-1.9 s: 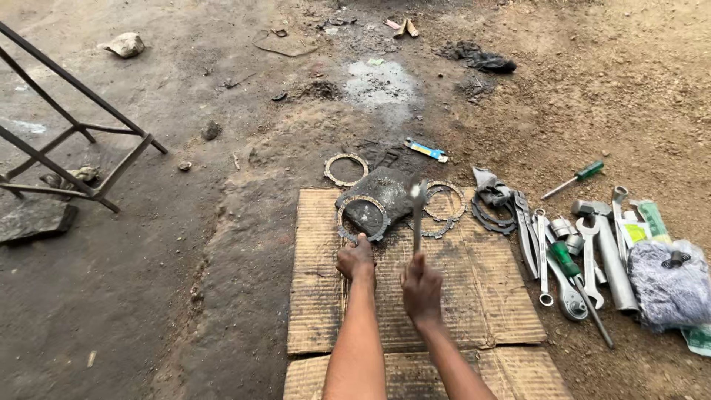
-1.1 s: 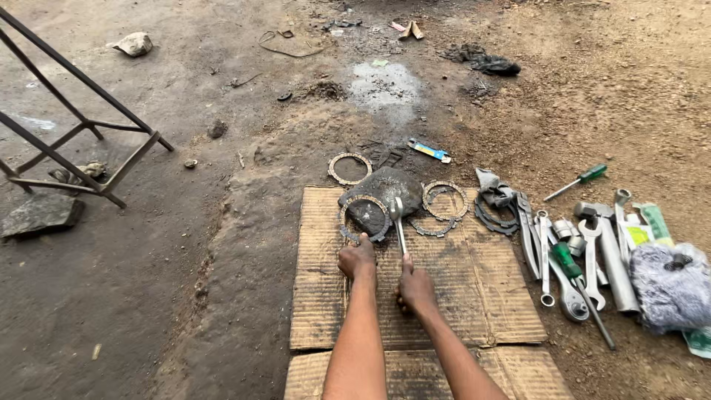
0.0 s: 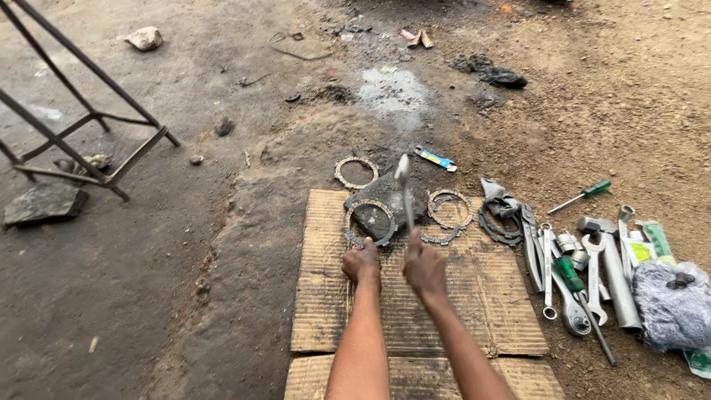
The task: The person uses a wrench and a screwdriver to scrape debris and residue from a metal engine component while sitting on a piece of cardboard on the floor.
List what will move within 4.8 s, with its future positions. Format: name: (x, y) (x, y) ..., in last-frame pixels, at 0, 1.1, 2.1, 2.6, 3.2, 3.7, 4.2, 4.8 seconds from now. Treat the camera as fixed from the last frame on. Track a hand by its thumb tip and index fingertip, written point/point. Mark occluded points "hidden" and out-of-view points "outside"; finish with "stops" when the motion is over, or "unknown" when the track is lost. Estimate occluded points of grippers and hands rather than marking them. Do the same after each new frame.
large silver open-end wrench: (408, 202) (403, 239) (401, 233) (395, 232) (392, 227) (404, 235) (398, 232) (459, 195)
right hand: (418, 234)/(410, 267) (409, 261)/(408, 292) (410, 255)/(405, 286) (405, 258)/(405, 289) (400, 254)/(402, 285) (411, 258)/(408, 290) (406, 263)/(405, 288) (453, 237)/(428, 252)

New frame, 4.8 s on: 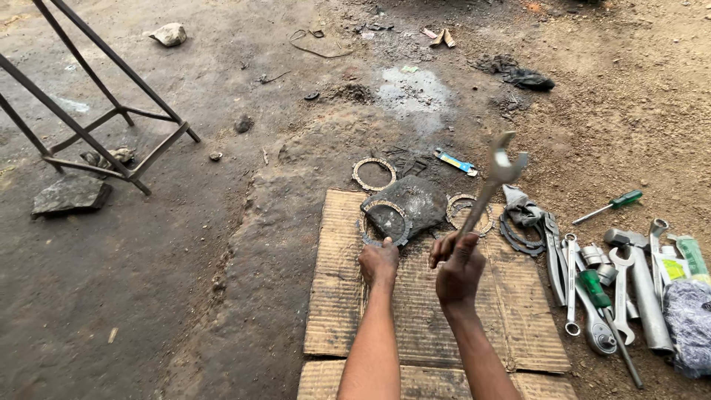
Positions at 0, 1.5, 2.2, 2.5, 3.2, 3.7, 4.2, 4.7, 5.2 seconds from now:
large silver open-end wrench: (482, 200) (414, 234) (415, 238) (440, 215) (415, 235) (469, 165) (431, 210) (416, 226) (421, 239)
right hand: (475, 244)/(446, 258) (424, 263)/(418, 294) (428, 259)/(424, 293) (446, 239)/(434, 272) (424, 262)/(421, 292) (469, 212)/(444, 234) (442, 240)/(429, 271) (429, 250)/(424, 285) (429, 256)/(421, 290)

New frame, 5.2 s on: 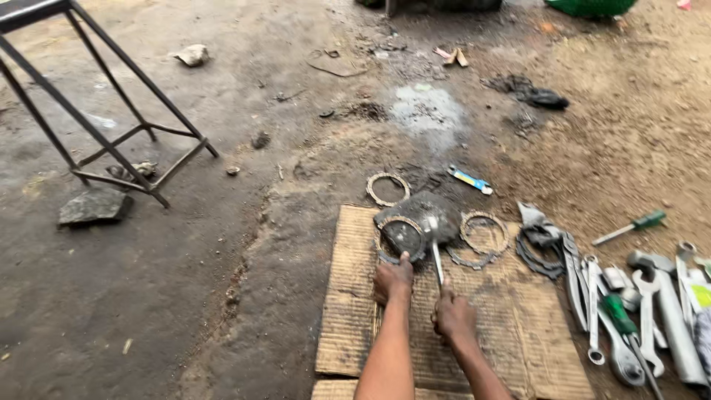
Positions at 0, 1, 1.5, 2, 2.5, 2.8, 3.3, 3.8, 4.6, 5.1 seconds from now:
large silver open-end wrench: (437, 258) (458, 248) (430, 248) (443, 258) (438, 268) (437, 270) (462, 286) (459, 279) (480, 301) (486, 296)
toothed clutch plate ring: (400, 240) (401, 239) (401, 238) (394, 235) (399, 236) (404, 237) (424, 222) (425, 216) (429, 251) (411, 253)
dark flat stone block: (418, 222) (418, 222) (418, 222) (418, 222) (418, 222) (418, 222) (418, 222) (426, 216) (430, 253) (415, 250)
left hand: (405, 254)/(397, 275) (404, 255)/(399, 275) (407, 253)/(399, 275) (399, 247)/(399, 267) (405, 254)/(391, 258) (409, 251)/(402, 264) (424, 238)/(406, 254) (442, 245)/(406, 190) (438, 271)/(405, 224) (420, 132)/(367, 120)
right hand: (445, 276)/(436, 311) (459, 274)/(439, 305) (441, 276)/(431, 310) (443, 284)/(427, 309) (437, 295)/(427, 321) (440, 295)/(428, 322) (454, 295)/(440, 315) (444, 291)/(436, 314) (464, 308)/(451, 324) (470, 303)/(456, 320)

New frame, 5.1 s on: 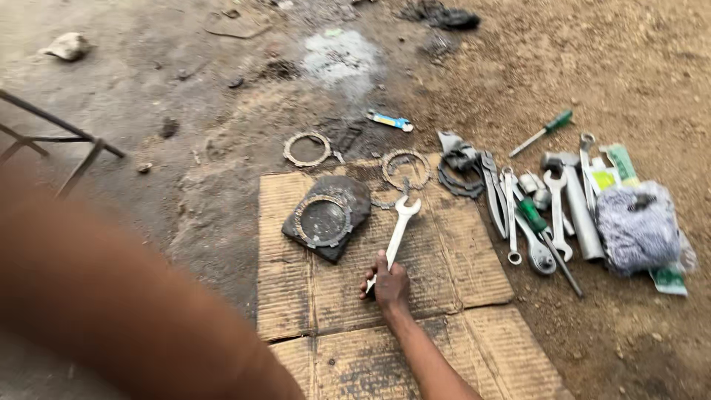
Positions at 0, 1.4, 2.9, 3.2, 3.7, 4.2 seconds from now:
large silver open-end wrench: (396, 240) (387, 237) (385, 241) (382, 241) (375, 231) (353, 237)
dark flat stone block: (328, 216) (328, 216) (328, 216) (315, 221) (316, 231) (309, 237)
left hand: (260, 101)/(198, 102) outside (339, 206)/(287, 187) (341, 223)/(299, 199) (333, 237)/(283, 191) (319, 252)/(285, 195)
right hand: (382, 252)/(375, 270) (378, 249)/(369, 269) (375, 250)/(367, 271) (371, 253)/(365, 274) (366, 257)/(363, 274) (362, 262)/(360, 282)

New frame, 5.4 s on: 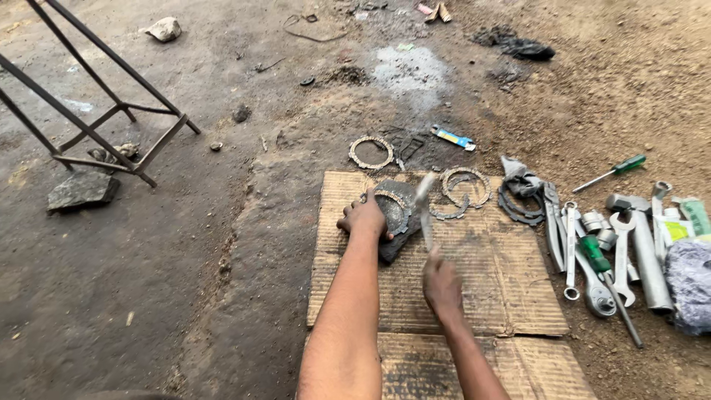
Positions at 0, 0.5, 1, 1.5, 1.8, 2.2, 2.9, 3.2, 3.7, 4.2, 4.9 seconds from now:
large silver open-end wrench: (425, 222) (410, 229) (415, 232) (412, 230) (441, 171) (443, 185) (440, 202) (432, 193) (410, 185) (433, 220) (450, 224)
right hand: (432, 246)/(427, 275) (417, 252)/(409, 279) (423, 252)/(414, 283) (422, 251)/(411, 282) (450, 215)/(428, 236) (448, 222)/(429, 241) (440, 235)/(418, 251) (440, 233)/(420, 254) (425, 226)/(409, 253) (441, 246)/(431, 276) (447, 239)/(436, 263)

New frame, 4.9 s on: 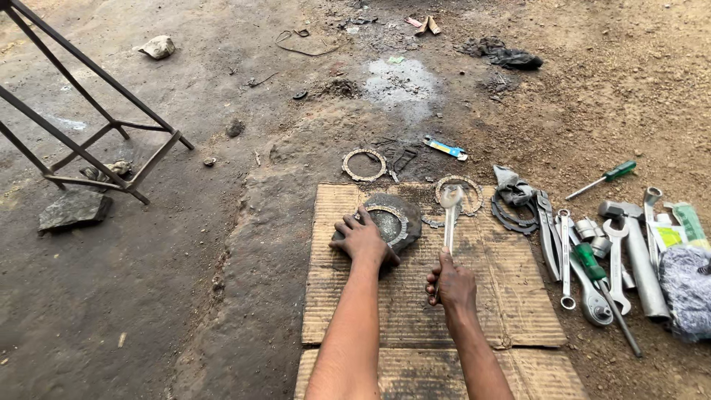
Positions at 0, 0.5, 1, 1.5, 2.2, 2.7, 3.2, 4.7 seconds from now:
large silver open-end wrench: (449, 233) (430, 240) (412, 245) (438, 181) (445, 199) (449, 202) (467, 189) (460, 177)
left hand: (392, 254)/(356, 207) (399, 255)/(359, 203) (394, 245)/(353, 201) (386, 246)/(355, 199) (385, 246)/(354, 202) (378, 241)/(355, 201) (373, 238)/(351, 204) (379, 247)/(349, 202)
right hand: (446, 249)/(436, 272) (432, 255)/(422, 279) (423, 270)/(417, 296) (449, 218)/(424, 242) (439, 238)/(415, 253) (444, 240)/(420, 259) (471, 227)/(440, 244) (443, 217)/(430, 233)

